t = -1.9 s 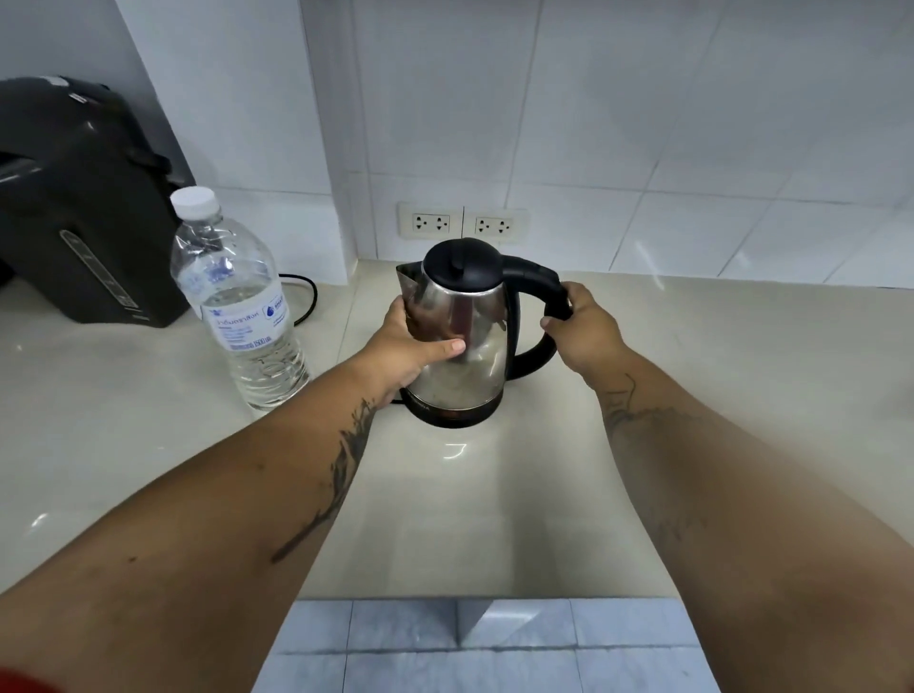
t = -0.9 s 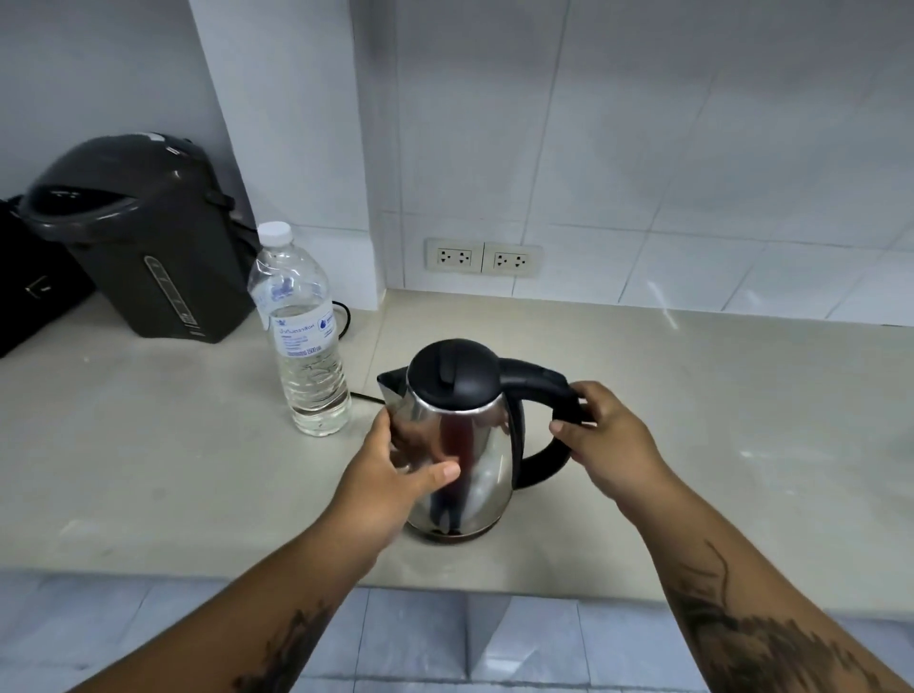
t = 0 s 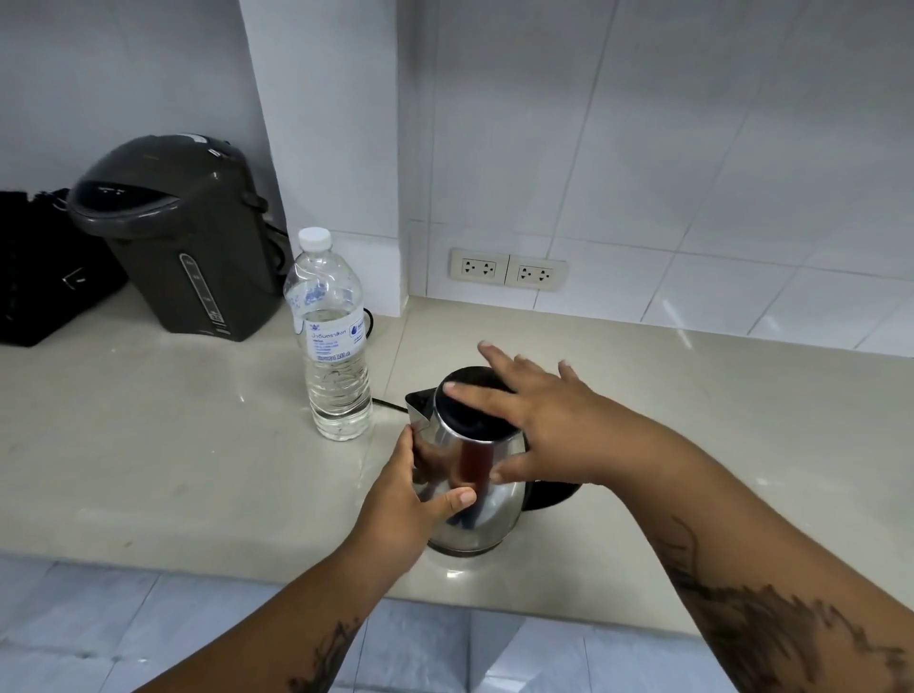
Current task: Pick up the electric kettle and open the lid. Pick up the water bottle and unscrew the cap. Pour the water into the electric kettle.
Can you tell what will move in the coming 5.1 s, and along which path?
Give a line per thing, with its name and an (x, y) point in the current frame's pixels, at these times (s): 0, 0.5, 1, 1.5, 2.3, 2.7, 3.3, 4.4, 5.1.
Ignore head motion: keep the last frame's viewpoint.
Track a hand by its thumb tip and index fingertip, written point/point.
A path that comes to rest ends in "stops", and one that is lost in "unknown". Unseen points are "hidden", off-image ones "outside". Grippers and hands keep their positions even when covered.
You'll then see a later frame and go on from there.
clear plastic water bottle: (334, 340) (334, 340) (334, 340) (329, 342) (323, 341) (310, 321) (331, 391) (308, 377) (304, 370)
white bottle cap: (314, 239) (314, 239) (314, 239) (314, 239) (341, 193) (364, 154) (624, 315) (658, 357) (657, 357)
left hand: (469, 494)/(440, 424) (468, 492)/(428, 419) (441, 454)/(390, 406) (355, 356)/(275, 313) (361, 357)/(320, 317) (340, 361)/(323, 273) (333, 429)/(361, 306) (312, 392)/(370, 305) (308, 386)/(369, 305)
right hand: (492, 473)/(444, 382) (483, 440)/(481, 369) (574, 418)/(610, 392) (432, 276)/(457, 202) (312, 212)/(346, 232) (346, 151)/(340, 158) (621, 318)/(597, 307) (649, 364)/(642, 340) (649, 364)/(640, 336)

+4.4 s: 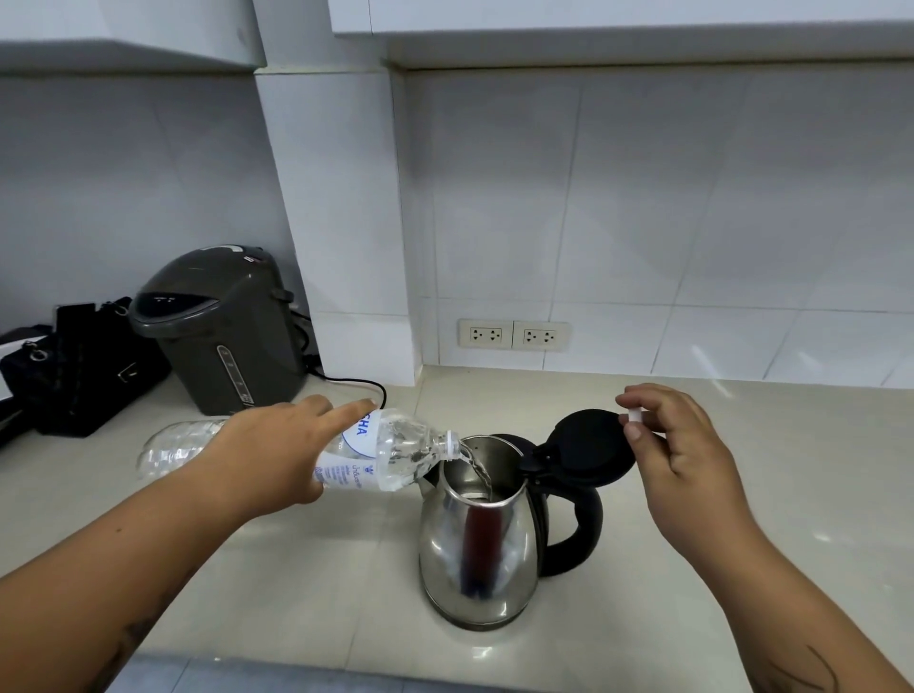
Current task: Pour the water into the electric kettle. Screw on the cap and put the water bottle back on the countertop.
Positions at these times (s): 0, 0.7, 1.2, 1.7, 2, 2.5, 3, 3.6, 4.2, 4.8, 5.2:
clear plastic water bottle: (321, 453) (319, 447) (320, 445) (320, 447) (322, 451) (338, 471) (332, 482) (311, 466) (306, 461) (287, 427) (297, 423)
white bottle cap: (634, 416) (635, 415) (635, 413) (636, 416) (635, 416) (458, 356) (436, 357) (407, 358) (373, 339) (274, 334) (283, 338)
left hand: (327, 466)/(376, 384) (323, 460)/(376, 383) (325, 462)/(376, 385) (325, 460)/(378, 384) (330, 469)/(374, 386) (345, 507)/(361, 395) (349, 525)/(369, 405) (328, 509)/(343, 389) (327, 494)/(324, 384) (323, 440)/(286, 389) (334, 440)/(306, 398)
right hand: (630, 422)/(615, 401) (630, 422)/(615, 397) (631, 422)/(616, 400) (630, 424)/(613, 401) (631, 426)/(616, 403) (460, 372)/(437, 340) (393, 381)/(431, 395) (408, 372)/(391, 340) (360, 331)/(375, 336) (276, 391)/(286, 366) (289, 389)/(314, 357)

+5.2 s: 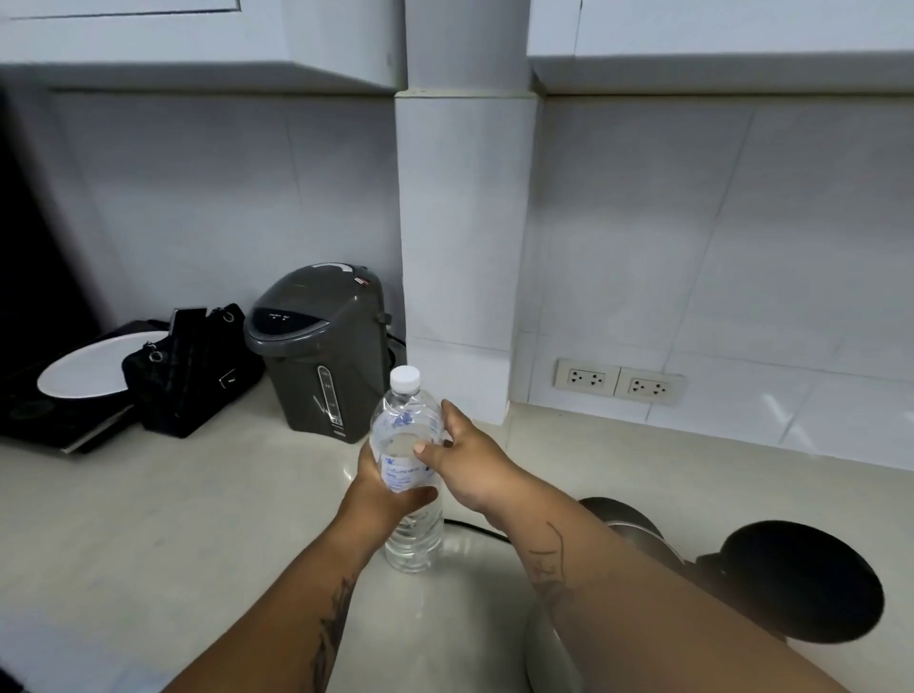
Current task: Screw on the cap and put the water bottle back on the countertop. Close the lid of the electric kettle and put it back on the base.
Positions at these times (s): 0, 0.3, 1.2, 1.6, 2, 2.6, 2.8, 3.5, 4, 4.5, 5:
stainless steel electric kettle: (550, 650) (550, 650) (613, 643) (608, 642) (604, 642) (604, 641) (605, 636) (634, 515) (626, 500) stops
left hand: (442, 495)/(412, 440) (411, 580)/(397, 554) (638, 659)/(570, 527) (630, 656)/(568, 538) (628, 659)/(570, 539) (623, 654)/(568, 539) (631, 653)/(567, 529) (676, 502)/(635, 442) (657, 467)/(621, 427) (645, 482)/(616, 434) (645, 479)/(620, 436)
right hand: (413, 441)/(433, 401) (588, 382)/(606, 320) (773, 513)/(748, 496) (648, 520)/(606, 493) (632, 543)/(616, 484) (628, 525)/(644, 500) (739, 552)/(714, 563) (874, 439)/(776, 453) (776, 419)/(725, 434) (728, 457)/(726, 448) (735, 503)/(751, 448)

